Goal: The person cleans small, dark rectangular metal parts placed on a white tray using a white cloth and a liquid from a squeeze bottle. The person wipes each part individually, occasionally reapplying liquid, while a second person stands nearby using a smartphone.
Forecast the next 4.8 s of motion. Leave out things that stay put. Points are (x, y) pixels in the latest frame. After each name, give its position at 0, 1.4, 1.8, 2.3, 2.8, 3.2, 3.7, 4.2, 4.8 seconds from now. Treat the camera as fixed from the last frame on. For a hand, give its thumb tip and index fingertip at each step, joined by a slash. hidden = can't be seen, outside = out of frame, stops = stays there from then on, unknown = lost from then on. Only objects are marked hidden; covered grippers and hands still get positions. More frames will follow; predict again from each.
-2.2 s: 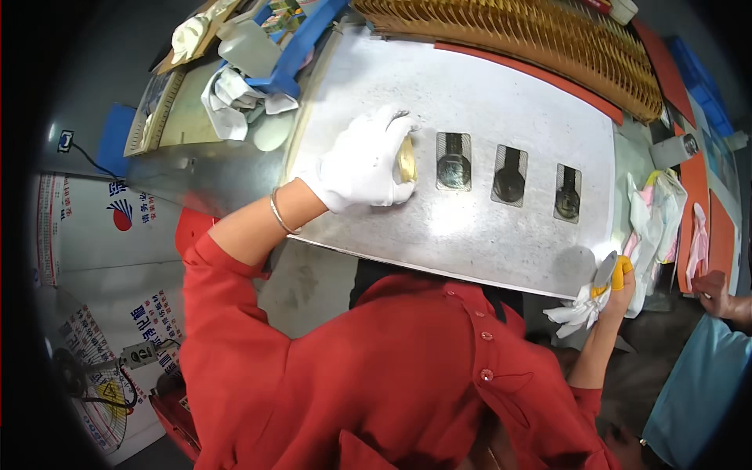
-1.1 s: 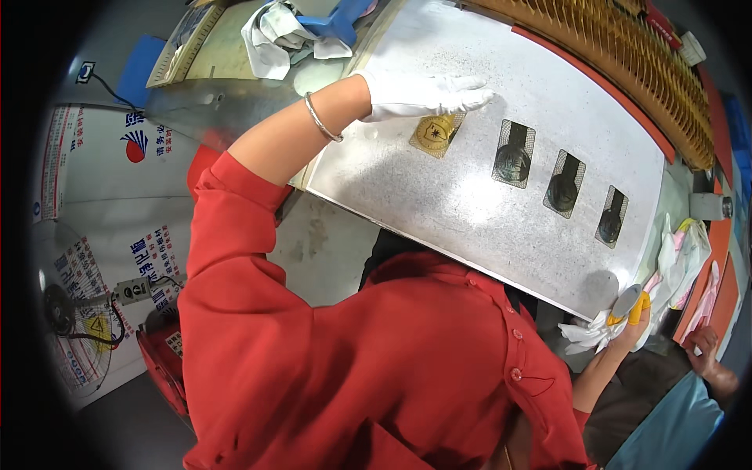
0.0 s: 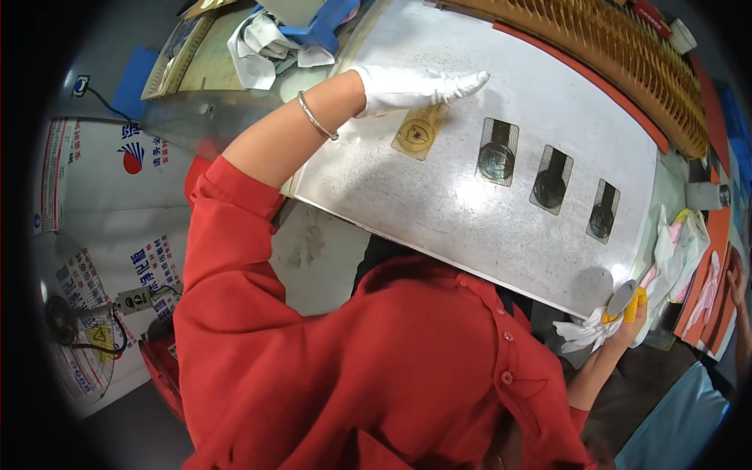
left hand: (468, 85)/(473, 82) (599, 162)/(575, 139) (637, 192)/(605, 154) (647, 196)/(630, 177) (631, 191)/(616, 181) (666, 225)/(650, 201) (679, 245)/(658, 222) (669, 232)/(645, 202) (660, 195)/(628, 170)

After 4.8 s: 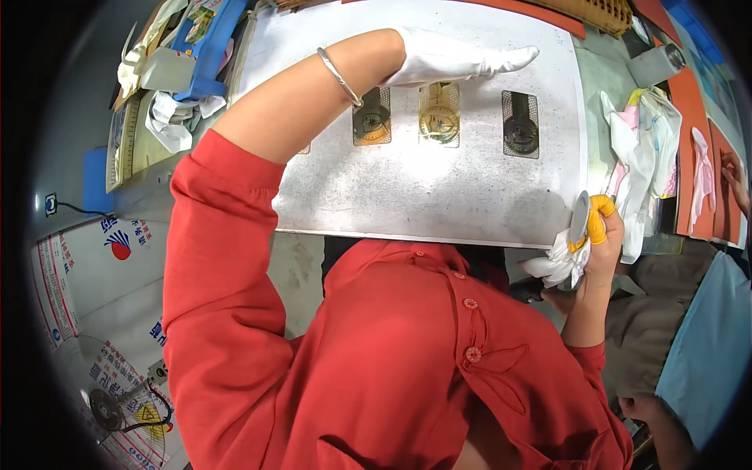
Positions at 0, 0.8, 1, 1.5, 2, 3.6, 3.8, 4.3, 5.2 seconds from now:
round gray disc: (579, 219) (514, 39) outside (168, 11) (161, 16) (454, 100) (455, 92) (454, 96) (485, 86)
white wiping cloth: (557, 263) (528, 143) (314, 32) (205, 33) (198, 33) (558, 123) (551, 126) (558, 118) (564, 170)
left hand: (552, 69)/(523, 67) (263, 80)/(248, 33) (169, 113)/(135, 113) (193, 61)/(167, 66) (194, 65)/(173, 72) (429, 143)/(417, 80) (430, 137)/(415, 79) (432, 140)/(416, 79) (435, 131)/(417, 72)
right hand: (588, 212)/(584, 207) (543, 6)/(510, 13) outside outside/(168, 12) outside/(160, 17) (455, 89)/(460, 85) (460, 81)/(464, 74) (463, 86)/(462, 79) (492, 78)/(494, 73)

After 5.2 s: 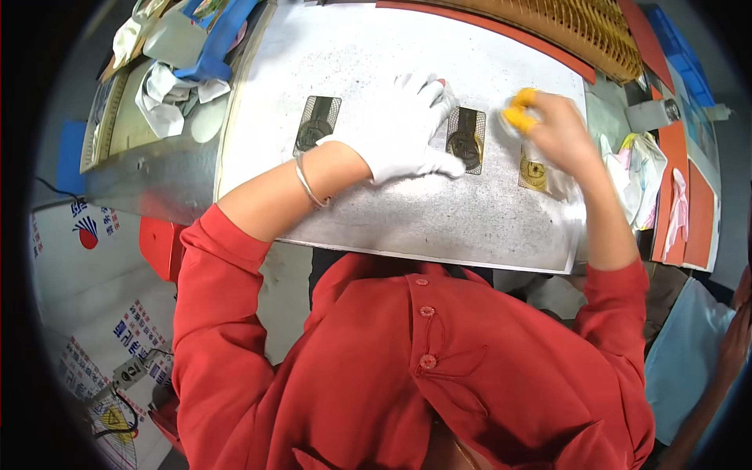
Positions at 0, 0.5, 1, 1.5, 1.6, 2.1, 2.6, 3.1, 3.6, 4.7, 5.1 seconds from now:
round gray disc: (508, 119) (526, 243) (523, 244) (520, 244) (520, 243) (520, 244) (514, 232) (515, 232) (513, 232) (518, 243) (521, 244)
white wiping cloth: (569, 203) (527, 280) (528, 282) (527, 281) (527, 281) (532, 282) (528, 269) (529, 270) (529, 271) (532, 277) (528, 280)
left hand: (461, 156)/(448, 94) (546, 125)/(537, 105) (568, 135)/(568, 108) (576, 143)/(559, 116) (573, 146)/(554, 116) (579, 151)/(567, 130) (608, 175)/(592, 154) unknown
right hand: (517, 112)/(517, 108) (528, 244)/(529, 239) (525, 243)/(527, 240) (523, 242)/(526, 238) (522, 242)/(525, 238) (521, 242)/(523, 238) (514, 246)/(515, 240) (515, 249)/(514, 245) (516, 247)/(515, 246) (519, 247)/(521, 246) (522, 245)/(523, 242)

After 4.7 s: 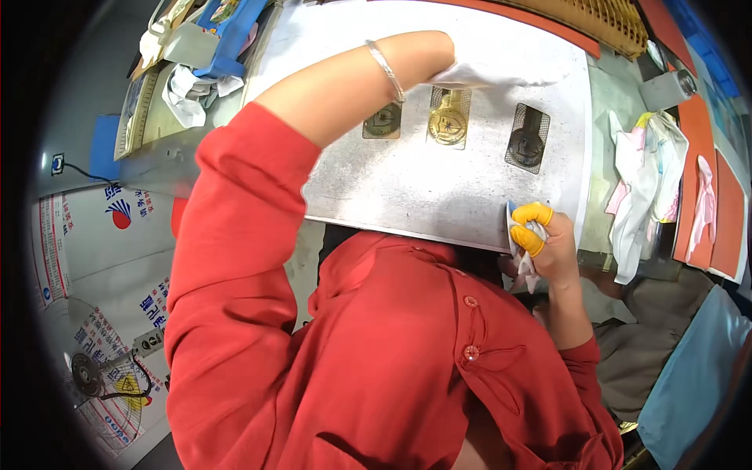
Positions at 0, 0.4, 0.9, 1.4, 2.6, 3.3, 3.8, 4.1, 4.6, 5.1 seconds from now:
round gray disc: (510, 224) (514, 227) (519, 227) (526, 224) (531, 225) (521, 227) (519, 228) (510, 221) (507, 222) (505, 216)
left hand: (550, 91)/(546, 76) (496, 68)/(494, 62) (398, 61)/(403, 54) (345, 65)/(366, 53) (335, 58)/(354, 58) (462, 58)/(454, 40) (464, 61)/(449, 41) (516, 83)/(498, 55) (574, 102)/(561, 83) (618, 130)/(584, 115)
right hand: (510, 229)/(513, 228) (515, 227)/(517, 224) (521, 228)/(522, 221) (530, 225)/(530, 217) (539, 224)/(538, 217) (524, 224)/(525, 217) (521, 231)/(520, 224) (512, 229)/(514, 224) (509, 231)/(512, 229) (507, 233)/(507, 229)

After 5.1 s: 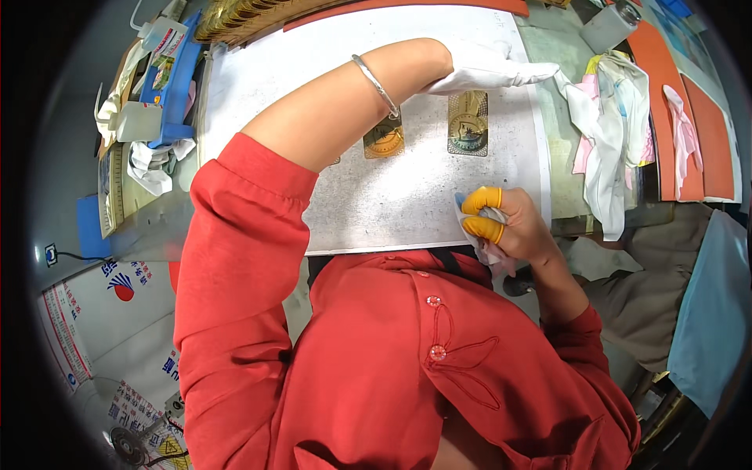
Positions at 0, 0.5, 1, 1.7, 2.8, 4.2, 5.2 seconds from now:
round gray disc: (461, 208) (481, 208) (164, 65) (122, 69) (535, 133) (507, 161) (494, 82)
white wiping cloth: (493, 251) (497, 256) (220, 98) (155, 82) (544, 236) (549, 225) (517, 178)
left hand: (556, 84)/(520, 78) (464, 39)/(440, 28) (138, 161)/(119, 166) (159, 111)/(143, 116) (422, 82)/(442, 19) (439, 158)/(437, 74) (445, 184)/(427, 112)
right hand: (466, 225)/(466, 220) (482, 209)/(482, 197) (159, 39)/(159, 53) (126, 53)/(122, 73) (574, 116)/(542, 114) (514, 147)/(525, 133) (494, 85)/(502, 81)

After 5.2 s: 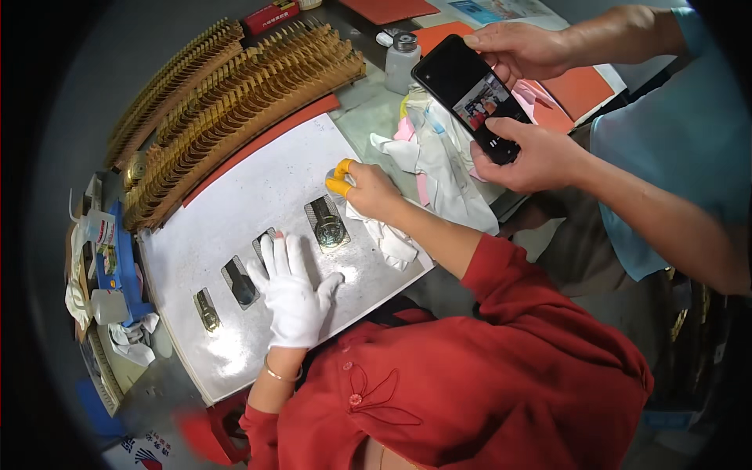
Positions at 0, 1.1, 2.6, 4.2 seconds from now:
round gray disc: (333, 180) (365, 169) (385, 175) hidden
white wiping cloth: (389, 239) (404, 230) (414, 236) (413, 234)
left hand: (335, 276)/(293, 235) (343, 322)/(339, 333) (346, 335)/(333, 352) (353, 343)/(343, 350)
right hand: (332, 184)/(340, 174) (361, 170)/(367, 169) (382, 175)/(383, 174) (380, 171)/(379, 169)

